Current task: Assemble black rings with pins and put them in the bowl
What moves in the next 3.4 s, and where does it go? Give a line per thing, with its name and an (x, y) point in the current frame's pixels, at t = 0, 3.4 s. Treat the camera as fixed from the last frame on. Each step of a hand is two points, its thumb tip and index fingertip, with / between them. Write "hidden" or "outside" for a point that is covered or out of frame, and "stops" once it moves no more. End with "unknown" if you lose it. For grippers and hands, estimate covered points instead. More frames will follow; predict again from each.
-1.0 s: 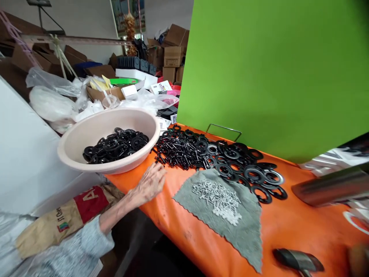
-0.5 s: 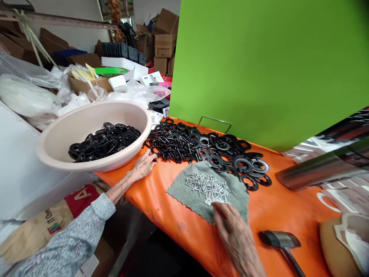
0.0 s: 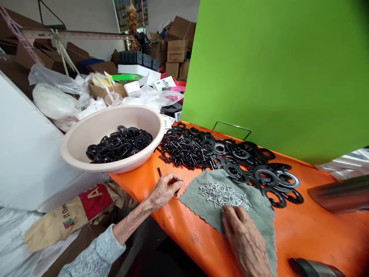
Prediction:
black plastic pin: (176, 190) outside
left hand: (182, 183)/(182, 186) (220, 257)/(215, 238)
right hand: (225, 215)/(223, 219) outside

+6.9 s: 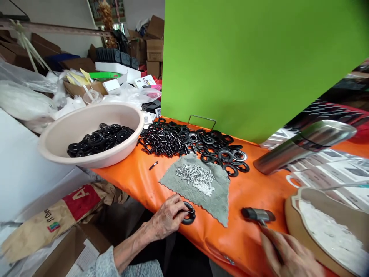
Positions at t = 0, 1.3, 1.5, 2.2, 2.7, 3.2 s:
black plastic ring: (187, 213) (189, 212) (187, 221) (190, 230) (185, 236) (182, 237)
black plastic pin: (187, 213) (189, 212) (187, 220) (189, 228) (185, 233) (182, 236)
left hand: (186, 212)/(190, 216) (190, 211)/(190, 212) (190, 218)/(187, 220) (189, 226)/(187, 230) (185, 232)/(188, 237) (192, 251)/(193, 236)

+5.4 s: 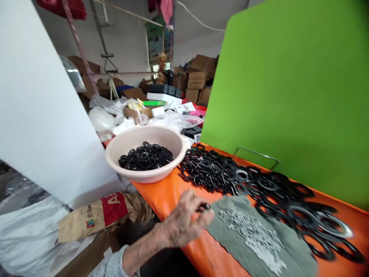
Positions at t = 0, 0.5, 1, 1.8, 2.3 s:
black plastic ring: (203, 208) (152, 160) hidden hidden hidden
black plastic pin: (203, 208) (152, 160) hidden hidden hidden
black plastic pin: (191, 196) (191, 196) (198, 208) (219, 250) (254, 274)
left hand: (210, 213)/(209, 208) (176, 176)/(175, 176) (197, 210)/(196, 214) (220, 254)/(213, 257) (250, 276)/outside

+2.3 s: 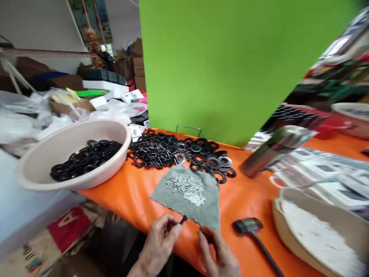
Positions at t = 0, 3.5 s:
black plastic pin: (182, 222) (209, 196)
left hand: (178, 225)/(176, 232) (159, 199)/(163, 190)
right hand: (196, 238)/(195, 232) (214, 191)/(215, 197)

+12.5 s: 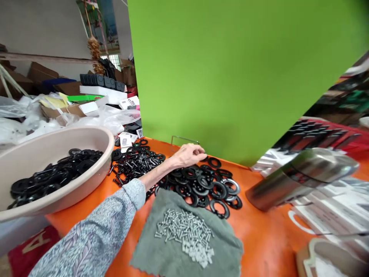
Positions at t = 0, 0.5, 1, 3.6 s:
black plastic pin: hidden hidden (119, 216) (115, 226)
left hand: (204, 159)/(204, 159) (134, 207)/(137, 203) (129, 232)/(134, 231) outside

